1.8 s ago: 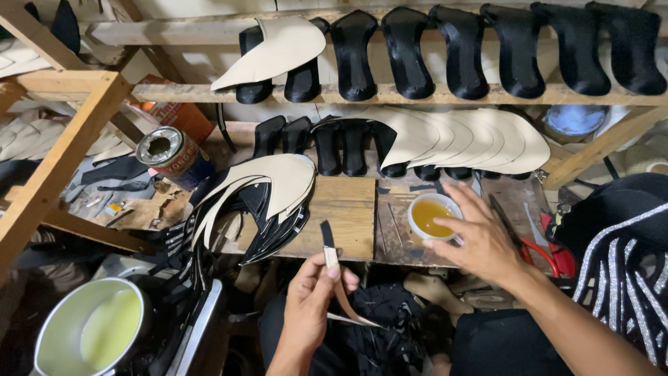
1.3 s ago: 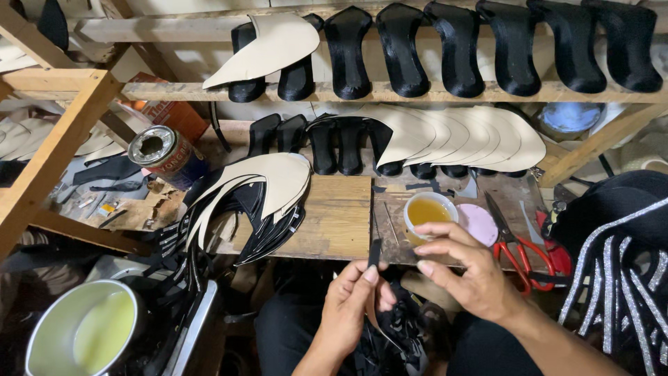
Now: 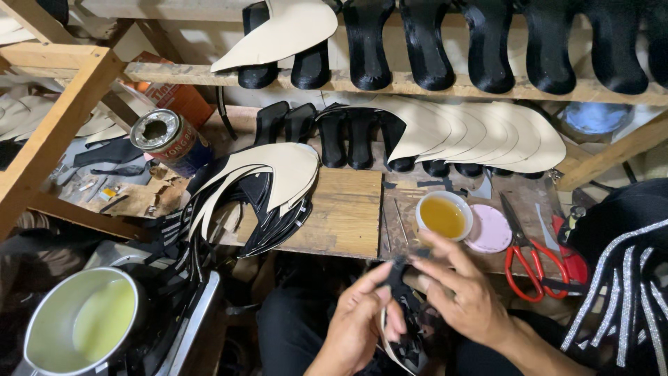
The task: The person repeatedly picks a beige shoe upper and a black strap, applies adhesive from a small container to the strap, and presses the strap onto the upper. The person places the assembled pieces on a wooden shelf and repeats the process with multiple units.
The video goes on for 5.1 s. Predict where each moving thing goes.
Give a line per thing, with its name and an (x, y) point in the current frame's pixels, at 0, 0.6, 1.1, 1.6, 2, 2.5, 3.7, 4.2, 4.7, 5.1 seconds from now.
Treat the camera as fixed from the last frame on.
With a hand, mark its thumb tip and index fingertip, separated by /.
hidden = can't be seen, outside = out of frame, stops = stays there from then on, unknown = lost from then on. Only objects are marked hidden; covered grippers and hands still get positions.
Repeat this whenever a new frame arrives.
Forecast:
beige shoe upper with black strap: (388, 343) (408, 308) (355, 259) (331, 140) (380, 118) (368, 150) (366, 190) stops
beige shoe upper with black strap: (291, 164) (291, 164) (291, 164) (291, 164) (291, 164) (281, 180) (341, 267) (330, 309) (338, 331) (353, 348)
left hand: (384, 290)/(396, 265) (404, 317)/(397, 279) (303, 256)/(317, 252) (238, 161)/(233, 143) (267, 180)/(263, 169) (278, 204)/(269, 198) (270, 258)/(261, 239) (303, 284)/(308, 274) (335, 298)/(342, 300) (354, 312)/(363, 302)
right hand: (426, 284)/(413, 257) (416, 316)/(408, 250) (405, 294)/(404, 227) (365, 162)/(373, 120) (394, 119)/(405, 102) (381, 159)/(391, 133) (357, 288)/(363, 245) (392, 288)/(398, 263) (399, 279)/(409, 279) (371, 323)/(364, 305)

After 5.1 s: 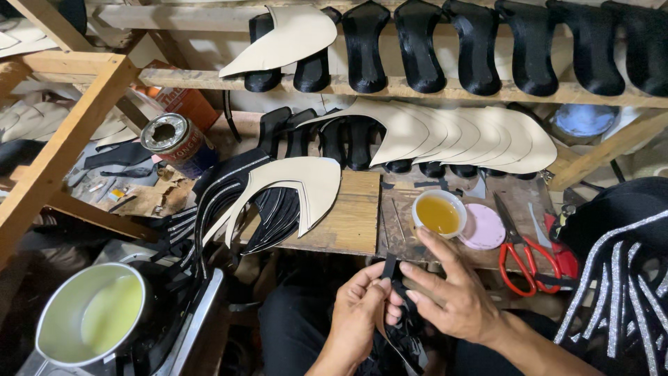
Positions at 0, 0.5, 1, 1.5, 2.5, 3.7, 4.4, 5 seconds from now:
beige shoe upper with black strap: (384, 332) (394, 340) (387, 329) (371, 291) (341, 255) (370, 132) (375, 147) (375, 147)
beige shoe upper with black strap: (314, 178) (314, 178) (314, 178) (314, 178) (314, 178) (314, 178) (304, 183) (323, 223)
left hand: (385, 281)/(397, 268) (392, 293)/(403, 269) (384, 291)/(395, 270) (328, 250)/(333, 227) (296, 246)/(303, 241) (301, 200)/(285, 193) (305, 214)/(296, 213) (326, 267)/(318, 244)
right hand: (412, 293)/(404, 264) (421, 278)/(404, 262) (421, 272)/(402, 252) (408, 330)/(398, 271) (387, 289)/(385, 226) (388, 130)/(400, 98) (345, 212)/(341, 185) (336, 231)/(341, 185)

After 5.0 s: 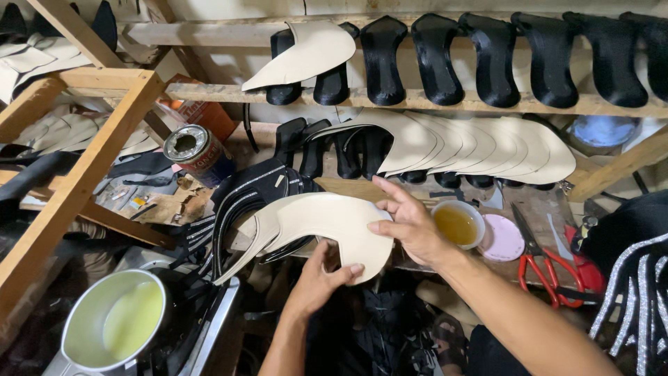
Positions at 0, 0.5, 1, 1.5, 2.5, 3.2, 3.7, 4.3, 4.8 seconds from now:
beige shoe upper with black strap: (350, 222) (386, 263) (383, 329) (391, 338) (404, 353) (396, 349) (422, 325) (392, 269) (367, 169)
left hand: (356, 270)/(346, 245) (259, 241)/(262, 222) (380, 286)/(390, 270) (396, 292)/(411, 281) (402, 309)/(415, 279) (388, 304)/(412, 279) (373, 298)/(383, 257) (362, 261)/(371, 261) (302, 155)/(300, 148)
right hand: (371, 228)/(372, 180) (419, 286)/(417, 233) (446, 260)/(456, 226) (455, 278)/(448, 265) (436, 300)/(415, 283) (430, 293)/(422, 257) (438, 327)/(427, 266) (438, 300)/(438, 250) (391, 180)/(399, 143)

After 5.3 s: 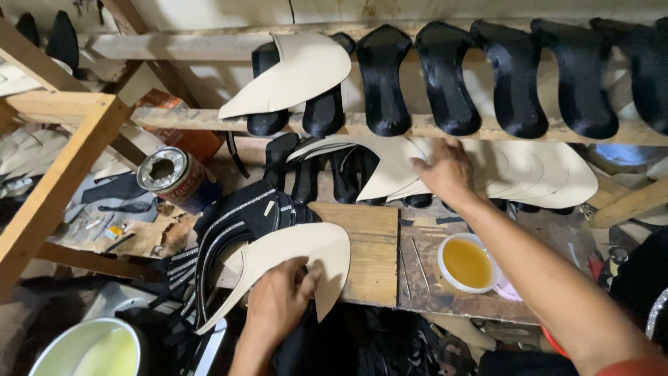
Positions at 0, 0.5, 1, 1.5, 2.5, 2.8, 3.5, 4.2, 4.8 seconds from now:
beige shoe upper with black strap: (318, 245) (313, 251) (314, 281) (389, 366) outside outside outside outside (419, 375)
left hand: (316, 276)/(304, 263) (321, 313)/(303, 284) (315, 325)/(306, 302) (253, 351)/(272, 317) outside/(415, 365) outside outside outside/(383, 339) outside/(399, 365)
right hand: (410, 157)/(428, 138) (331, 267)/(316, 225) (337, 296)/(320, 251) outside/(429, 359) (494, 348)/(505, 340) outside/(485, 373) outside outside outside/(436, 347)

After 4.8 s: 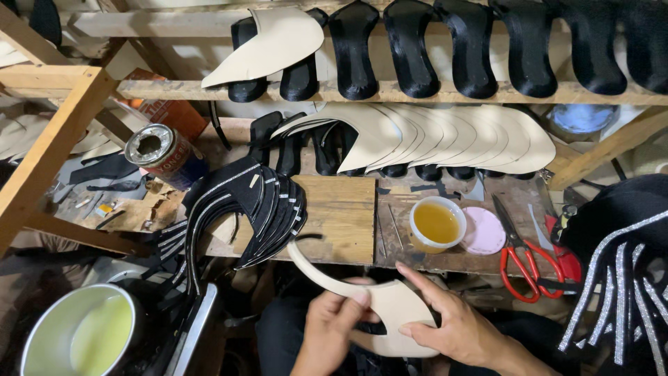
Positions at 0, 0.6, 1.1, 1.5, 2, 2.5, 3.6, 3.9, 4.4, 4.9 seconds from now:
beige shoe upper with black strap: (395, 308) (342, 157) (351, 135) (355, 146) stops
beige shoe upper with black strap: (277, 43) (277, 43) (277, 43) (277, 40) (278, 55) (276, 67) (383, 326) (412, 340) (410, 339) (422, 330)
left hand: (363, 293)/(371, 282) (272, 148)/(277, 140) (303, 139)/(309, 132) (265, 63)/(245, 34) (274, 85)/(241, 65) (261, 86)/(236, 79) (303, 300)/(330, 289) (314, 284)/(318, 267) (325, 290)/(328, 279) (308, 316)/(281, 288)
right hand: (412, 330)/(402, 262) (362, 169)/(370, 127) (359, 117)/(377, 96) (383, 214)/(374, 183) (446, 273)/(438, 241) (417, 285)/(404, 256) (414, 349)/(418, 281) (436, 359)/(443, 303) (435, 352)/(441, 302) (442, 324)/(445, 270)

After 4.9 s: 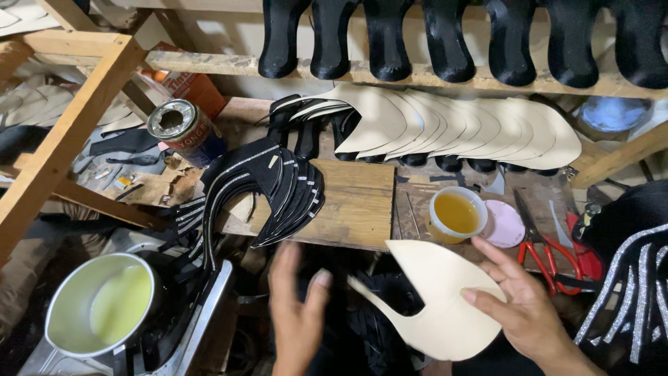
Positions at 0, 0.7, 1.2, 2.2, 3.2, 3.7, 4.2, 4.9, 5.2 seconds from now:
beige shoe upper with black strap: (447, 301) (407, 208) outside outside stops
shoe upper, black with beige lining: (260, 165) (260, 165) (260, 165) (262, 170) (351, 224) (366, 240) (469, 194) (455, 264) (450, 267)
black shoe upper with silver trim: hidden hidden hidden hidden (387, 274) (390, 300) (331, 261) (291, 193) (281, 186)
left hand: (326, 279)/(298, 248) (389, 252)/(376, 214) (352, 200)/(341, 160) (288, 196)/(268, 197) (333, 230)/(335, 219) (380, 289)/(349, 272) (325, 264)/(312, 238) (306, 217)/(276, 190) (275, 203)/(254, 175)
right hand: (468, 296)/(473, 242) (441, 224)/(466, 147) (638, 10)/outside (482, 240)/(478, 212) (422, 249)/(426, 210) (386, 233)/(376, 194) (506, 188)/(535, 136) (496, 254)/(505, 210) (485, 253)/(491, 212)

